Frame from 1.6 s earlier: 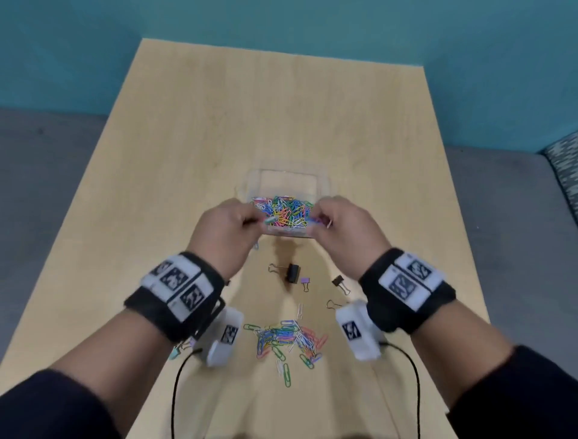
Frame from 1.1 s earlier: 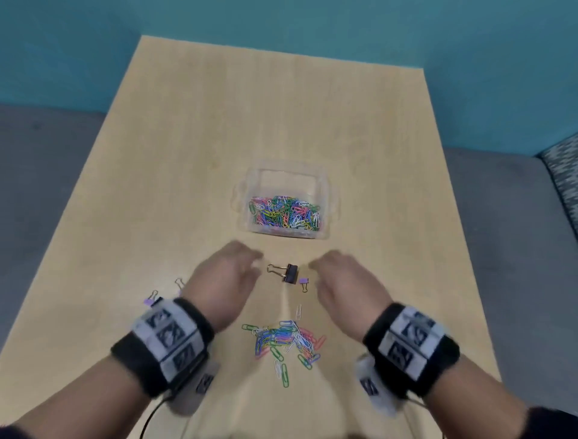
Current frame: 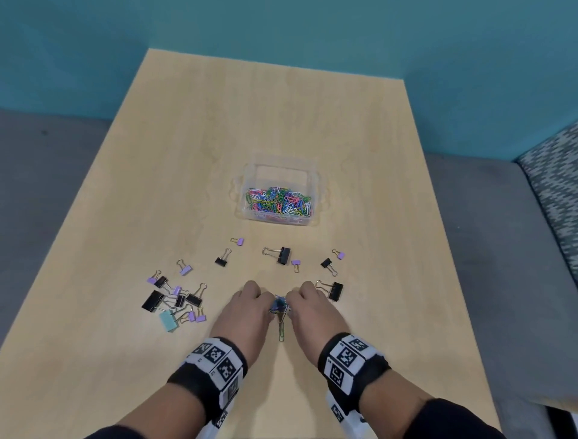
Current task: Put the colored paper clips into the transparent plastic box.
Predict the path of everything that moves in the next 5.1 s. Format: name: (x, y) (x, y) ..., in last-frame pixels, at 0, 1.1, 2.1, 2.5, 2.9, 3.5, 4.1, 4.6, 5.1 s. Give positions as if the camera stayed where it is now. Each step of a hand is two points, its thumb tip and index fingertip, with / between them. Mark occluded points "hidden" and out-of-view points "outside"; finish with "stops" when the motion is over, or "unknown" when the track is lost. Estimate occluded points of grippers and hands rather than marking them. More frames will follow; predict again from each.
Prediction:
bunch of colored paper clips: (280, 307) (278, 322) (278, 322) (278, 309) (279, 314) stops
left hand: (268, 312)/(267, 306) (265, 179)/(267, 180) (258, 350)/(252, 308) (267, 316)/(269, 309) (258, 316)/(259, 316) (252, 306)/(256, 303) (260, 186)/(267, 171) (271, 343)/(271, 308) (273, 325)/(276, 306)
right hand: (298, 315)/(290, 307) (307, 182)/(306, 182) (308, 345)/(312, 312) (290, 317)/(284, 307) (300, 314)/(294, 311) (302, 307)/(302, 308) (300, 184)/(299, 177) (293, 339)/(288, 303) (286, 324)/(286, 300)

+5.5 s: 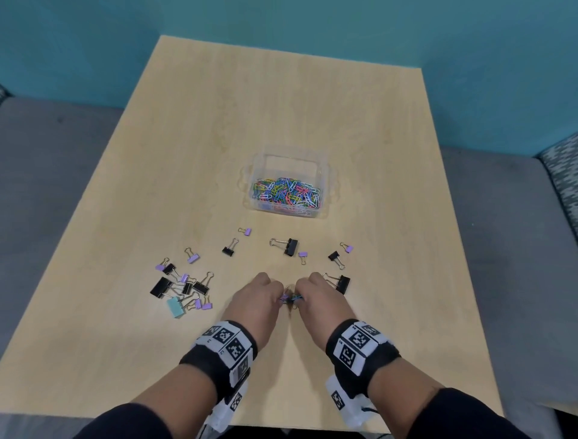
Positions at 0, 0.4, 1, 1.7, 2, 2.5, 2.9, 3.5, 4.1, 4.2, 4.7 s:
left hand: (279, 297)/(273, 302) (273, 294)/(271, 297) (283, 170)/(283, 164) (278, 310)/(278, 287) (266, 302)/(273, 299) (262, 295)/(273, 288) (256, 300)/(273, 295) (250, 325)/(272, 305) (261, 215)/(260, 203) (265, 181)/(266, 170) (269, 249)/(272, 238)
right hand: (301, 297)/(303, 301) (305, 293)/(304, 295) (304, 167)/(303, 160) (300, 310)/(292, 281) (310, 304)/(297, 295) (315, 297)/(302, 293) (317, 300)/(306, 295) (320, 303)/(302, 295) (321, 221)/(321, 210) (319, 189)/(319, 180) (313, 260)/(308, 250)

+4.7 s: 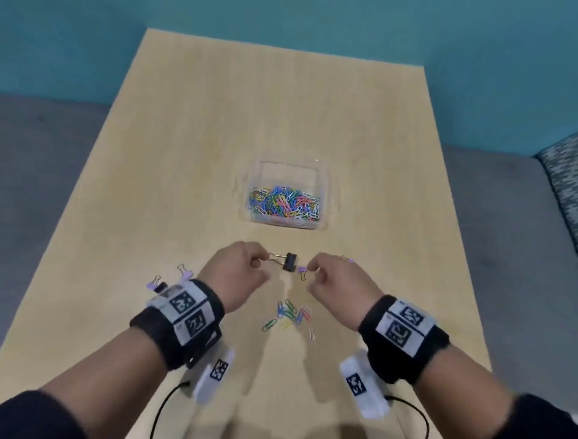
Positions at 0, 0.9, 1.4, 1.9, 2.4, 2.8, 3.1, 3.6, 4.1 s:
left hand: (266, 269)/(269, 257) (276, 311)/(274, 311) (264, 320)/(277, 312) (252, 323)/(265, 315) (250, 331)/(272, 319) (253, 332)/(274, 320) (260, 283)/(260, 271) (254, 223)/(261, 216) (292, 313)/(286, 300)
right hand: (313, 282)/(308, 270) (303, 312)/(305, 314) (317, 323)/(301, 313) (313, 324)/(298, 314) (313, 327)/(292, 313) (316, 334)/(290, 320) (324, 274)/(319, 267) (332, 224)/(325, 215) (318, 337)/(318, 335)

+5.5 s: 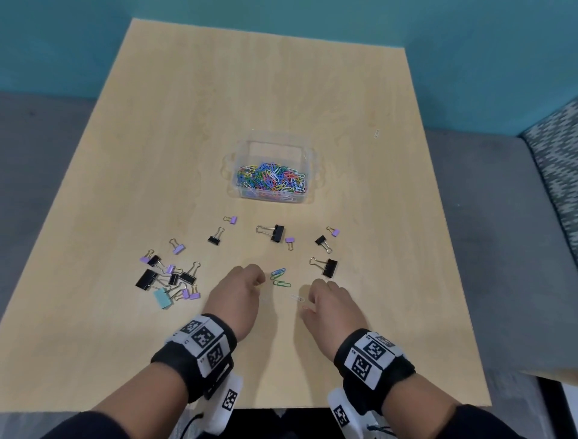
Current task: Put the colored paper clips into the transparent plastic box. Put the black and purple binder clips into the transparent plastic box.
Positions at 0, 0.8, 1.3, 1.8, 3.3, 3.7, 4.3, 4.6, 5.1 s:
green paper clip: (283, 284) (283, 284) (283, 284) (283, 284) (283, 284) (283, 284) (283, 284) (277, 282) (266, 279)
left hand: (248, 286)/(262, 280) (270, 299)/(268, 295) (270, 286)/(277, 268) (273, 272)/(272, 269) (247, 281)/(245, 283) (248, 280)/(245, 281) (251, 203)/(251, 205) (273, 263)/(267, 258) (264, 293)/(269, 278)
right hand: (310, 303)/(313, 301) (303, 304)/(302, 301) (297, 291)/(290, 280) (303, 285)/(300, 283) (309, 276)/(299, 271) (316, 289)/(298, 281) (315, 181)/(307, 179) (324, 149)/(320, 143) (377, 131)/(384, 140)

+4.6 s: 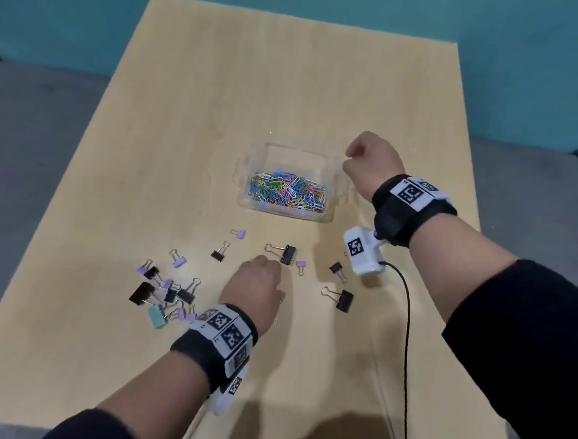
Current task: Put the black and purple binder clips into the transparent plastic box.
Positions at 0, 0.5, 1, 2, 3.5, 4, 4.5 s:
green paper clip: (273, 304) (266, 303) (258, 302) hidden hidden hidden hidden
small purple binder clip: (352, 259) (352, 259) (352, 259) (352, 259) hidden hidden (376, 295)
large black binder clip: (343, 300) (343, 300) (343, 300) (343, 300) hidden hidden (375, 284)
small purple binder clip: (143, 269) (143, 269) (143, 269) (143, 269) hidden (123, 248) hidden
left hand: (280, 288)/(274, 282) (266, 320)/(273, 306) (255, 298)/(266, 296) (277, 245)/(270, 247) (141, 262)/(146, 259) (118, 254)/(128, 245) (139, 279)/(125, 289)
right hand: (351, 165)/(347, 156) (415, 144)/(422, 155) (406, 159)/(413, 156) (375, 242)/(370, 238) (343, 256)/(356, 254) (360, 256)/(354, 250) (363, 264)/(368, 270)

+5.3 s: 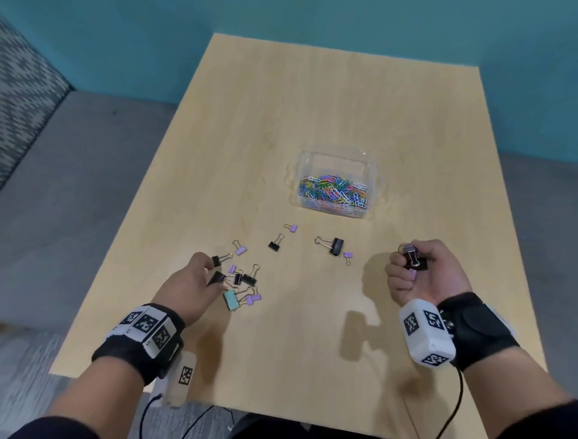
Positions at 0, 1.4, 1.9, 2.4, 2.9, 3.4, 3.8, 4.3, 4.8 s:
large black binder clip: (335, 246) (335, 246) (335, 246) (330, 244) (338, 251) (347, 258) (355, 264) hidden hidden
small black binder clip: (410, 253) hidden hidden (356, 165) stops
small purple binder clip: (412, 272) (384, 204) (356, 186) (334, 172) (334, 172) (334, 172) hidden hidden hidden
large black binder clip: (416, 262) (379, 197) (342, 167) (341, 160) stops
small black binder clip: (275, 245) (275, 245) (275, 245) (275, 245) (275, 245) (275, 245) (275, 245) (292, 243) (311, 240)
teal binder clip: (231, 300) (231, 300) (237, 295) (242, 291) (284, 153) (315, 162) (333, 167) stops
large black binder clip: (217, 279) hidden hidden hidden (274, 149) (334, 153) (345, 170) stops
left hand: (219, 283)/(211, 271) (230, 280)/(242, 270) (263, 303)/(246, 289) (256, 301)/(243, 293) (281, 163)/(285, 159) (335, 158)/(343, 153) (274, 187)/(271, 185) (224, 256)/(225, 248) (203, 261)/(210, 254)
right hand: (407, 247)/(406, 256) (367, 192)/(361, 191) (340, 157)/(342, 154) (328, 253)/(331, 239) (295, 230)/(291, 216) (331, 246)/(335, 238) (342, 250)/(343, 249) (268, 239)/(277, 233) (306, 247)/(300, 244)

